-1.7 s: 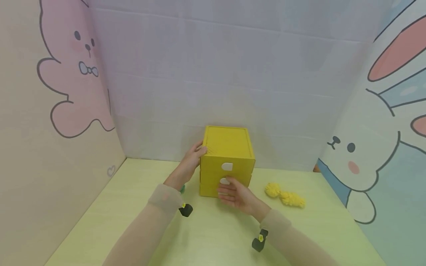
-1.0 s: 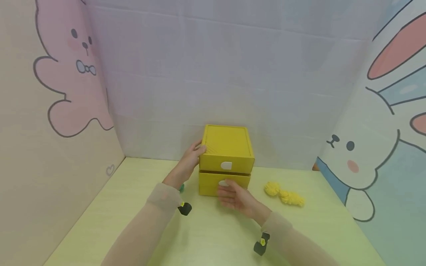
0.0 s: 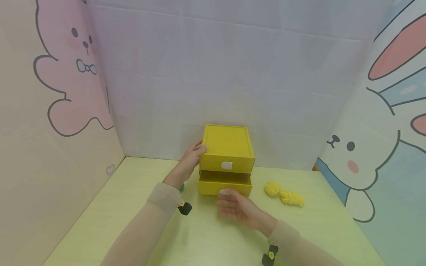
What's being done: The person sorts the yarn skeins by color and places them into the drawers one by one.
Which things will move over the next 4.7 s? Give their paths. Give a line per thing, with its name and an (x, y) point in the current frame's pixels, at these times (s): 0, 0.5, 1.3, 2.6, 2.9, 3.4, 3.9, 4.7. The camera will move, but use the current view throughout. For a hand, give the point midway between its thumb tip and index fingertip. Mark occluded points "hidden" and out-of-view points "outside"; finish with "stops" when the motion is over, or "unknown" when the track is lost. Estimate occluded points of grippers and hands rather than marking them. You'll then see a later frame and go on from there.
yellow middle drawer: (226, 185) (225, 189) (225, 194) stops
right hand: (222, 192) (222, 198) (221, 207) (241, 224) (254, 222) (271, 201) (271, 186) (264, 190)

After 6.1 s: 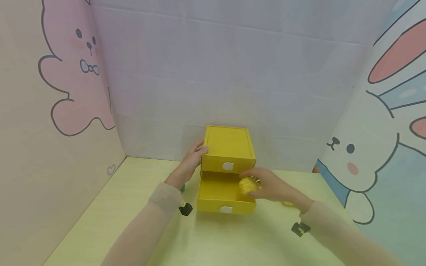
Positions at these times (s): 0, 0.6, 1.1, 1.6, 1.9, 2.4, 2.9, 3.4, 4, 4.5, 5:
round yellow yarn ball: (248, 185) (227, 189) (217, 190) (210, 190) stops
right hand: (243, 186) (222, 189) (211, 190) (204, 191) (205, 191) (215, 188) (237, 187) (256, 189) (277, 192) (285, 196) (285, 199)

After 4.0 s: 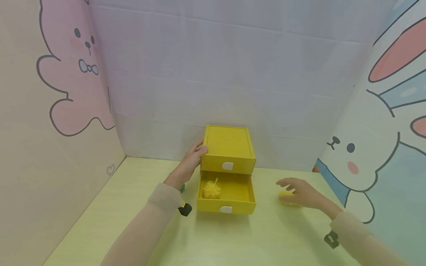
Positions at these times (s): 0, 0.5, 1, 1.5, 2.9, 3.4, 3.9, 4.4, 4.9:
long yellow yarn skein: (288, 197) (288, 197) (288, 198) (284, 198) (235, 186) (231, 190) (230, 192) (231, 193) (235, 192)
right hand: (278, 192) (286, 196) (285, 199) (280, 199) (233, 186) (228, 190) (227, 193) (227, 193) (237, 184)

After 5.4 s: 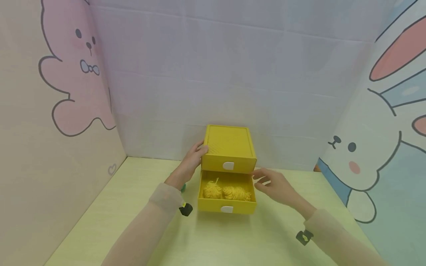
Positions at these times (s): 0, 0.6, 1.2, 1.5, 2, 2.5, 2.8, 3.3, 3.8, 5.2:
yellow middle drawer: (227, 197) (227, 197) (227, 197) (227, 197) (227, 196) (227, 193) (227, 189) (227, 183) (227, 179) (226, 179)
right hand: (252, 180) (256, 206) (241, 223) (228, 215) (222, 209) (222, 203) (221, 196) (222, 186) (222, 182) (228, 184)

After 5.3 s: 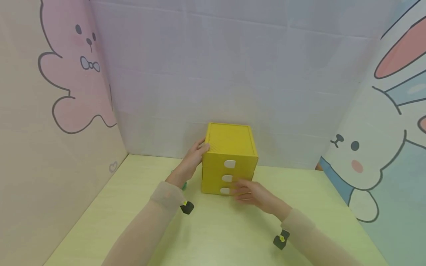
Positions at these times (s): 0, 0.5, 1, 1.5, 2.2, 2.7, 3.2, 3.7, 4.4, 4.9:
left hand: (206, 141) (206, 141) (206, 141) (206, 141) (206, 141) (202, 145) (192, 168) (201, 189) (219, 195) (226, 193)
right hand: (234, 184) (256, 173) (258, 150) (252, 144) stops

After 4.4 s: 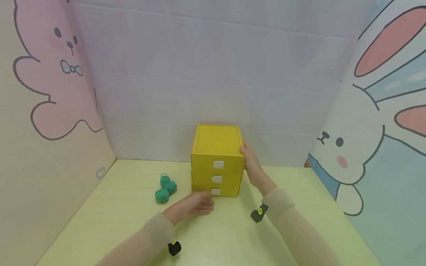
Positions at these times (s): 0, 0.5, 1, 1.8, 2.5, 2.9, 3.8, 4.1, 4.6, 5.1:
yellow bottom drawer: (216, 191) (216, 191) (216, 190) (216, 191) (216, 193) (216, 196) (215, 203) (215, 205) stops
left hand: (209, 196) (217, 194) (217, 194) (217, 194) (218, 199) (218, 203) (218, 215) (218, 218) (219, 224) (216, 225)

